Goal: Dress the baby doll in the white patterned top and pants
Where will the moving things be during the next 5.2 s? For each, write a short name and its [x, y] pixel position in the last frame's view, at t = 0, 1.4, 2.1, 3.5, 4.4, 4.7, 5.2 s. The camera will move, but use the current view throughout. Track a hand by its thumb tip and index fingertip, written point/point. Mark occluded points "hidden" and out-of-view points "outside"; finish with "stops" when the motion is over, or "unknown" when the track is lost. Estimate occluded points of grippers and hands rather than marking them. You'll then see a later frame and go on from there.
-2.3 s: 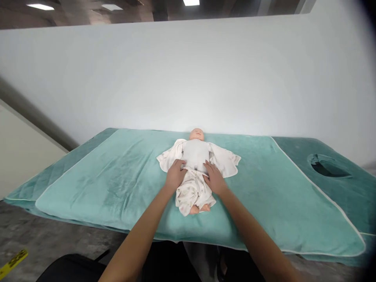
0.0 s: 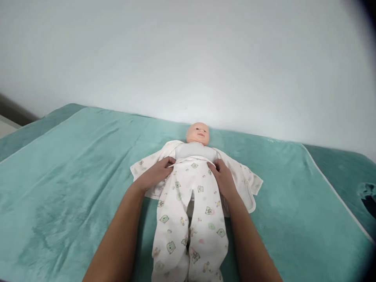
left hand: [175, 168]/[177, 168] [185, 174]/[189, 163] [178, 167]/[179, 162] [184, 149]/[186, 151] [178, 173]/[183, 171] [180, 176]/[184, 166] [182, 165]/[180, 160]
right hand: [210, 163]/[213, 171] [213, 174]/[209, 166] [220, 169]/[217, 168] [212, 158]/[210, 159] [216, 171]/[211, 169] [217, 174]/[215, 169] [213, 168]/[216, 168]

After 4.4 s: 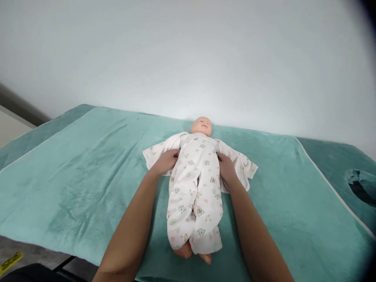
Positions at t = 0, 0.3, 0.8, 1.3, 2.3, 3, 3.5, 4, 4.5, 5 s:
left hand: [181, 160]/[185, 159] [183, 161]/[186, 154] [184, 152]/[182, 149] unknown
right hand: [214, 159]/[210, 157] [215, 159]/[214, 156] [211, 155]/[215, 155] [214, 154]/[213, 151] [212, 159]/[210, 159] [213, 155]/[211, 153] [217, 152]/[216, 149] [211, 189]/[206, 179] [210, 188]/[205, 184] [214, 198]/[210, 196]

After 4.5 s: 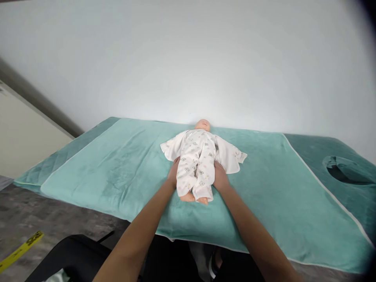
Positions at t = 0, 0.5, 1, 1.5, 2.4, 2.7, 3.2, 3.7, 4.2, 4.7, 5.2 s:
white patterned baby pants: [196, 167] [196, 168] [198, 171] [198, 169] [198, 172] [199, 175] [197, 176] [200, 178] [197, 176] [201, 174] [201, 176]
left hand: [186, 165]/[189, 162] [186, 166]/[187, 165] [183, 197]/[184, 194] [184, 198]/[182, 196] [202, 207]/[202, 199] [200, 214]/[204, 216] [189, 204]/[189, 194] [180, 215]/[183, 212] unknown
right hand: [209, 170]/[206, 168] [213, 177]/[210, 176] [216, 173]/[212, 173] [192, 203]/[193, 199] [216, 203]/[213, 202] [212, 225]/[211, 229] [218, 174]/[213, 174] [216, 177]/[214, 178] [216, 176]/[214, 176] [209, 173]/[206, 164] [209, 177]/[204, 172]

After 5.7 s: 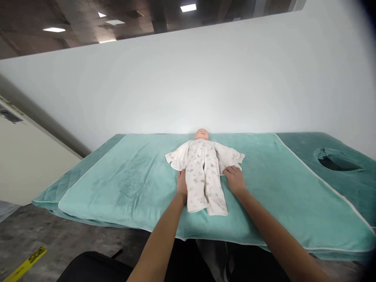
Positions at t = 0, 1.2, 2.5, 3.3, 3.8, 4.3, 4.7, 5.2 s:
left hand: [192, 176]/[194, 173] [175, 167]/[173, 163] [199, 162]/[201, 163] [198, 137]/[199, 137] [200, 137]/[202, 139] stops
right hand: [229, 175]/[225, 175] [205, 152]/[207, 156] [218, 163]/[217, 165] [202, 141]/[204, 142] [206, 137]/[206, 140] [205, 138]/[204, 138] [203, 140]/[203, 138] [203, 142]/[202, 138]

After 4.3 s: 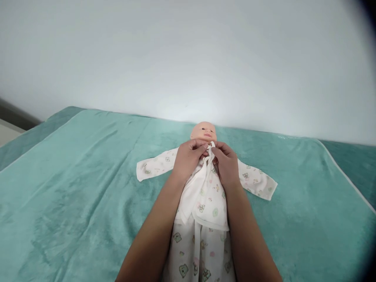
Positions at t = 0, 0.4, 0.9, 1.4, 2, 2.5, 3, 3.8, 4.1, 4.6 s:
left hand: [209, 145]/[210, 147] [208, 145]/[208, 145] [210, 148]/[208, 144] [206, 151]/[205, 141] [202, 147]/[205, 144] [204, 159]/[205, 159] [201, 166]/[202, 165] [206, 157]/[203, 158] [206, 156]/[204, 157] [208, 157]/[206, 157]
right hand: [213, 149]/[210, 147] [209, 151]/[209, 146] [208, 155]/[207, 147] [205, 156]/[205, 141] [207, 156]/[205, 144] [208, 166]/[217, 170] [207, 164]/[210, 169] [208, 155]/[212, 164] [209, 155]/[210, 165] [204, 166]/[209, 162]

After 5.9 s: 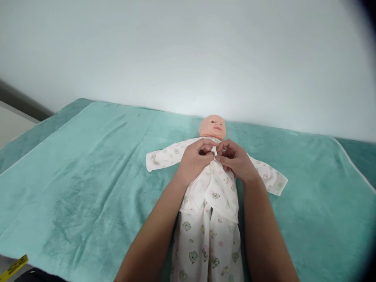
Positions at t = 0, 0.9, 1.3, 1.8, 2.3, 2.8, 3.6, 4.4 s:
left hand: [212, 156]/[217, 147] [215, 152]/[213, 153] [209, 183]/[210, 177] [216, 185]/[212, 186] [219, 184]/[215, 183] [218, 182]/[214, 183] [218, 185]/[218, 183] [216, 179]/[217, 174]
right hand: [216, 157]/[220, 153] [213, 161]/[219, 157] [209, 185]/[217, 185] [224, 183]/[223, 186] [223, 182]/[222, 186] [220, 182]/[221, 193] [213, 186]/[220, 181] [217, 184]/[219, 180]

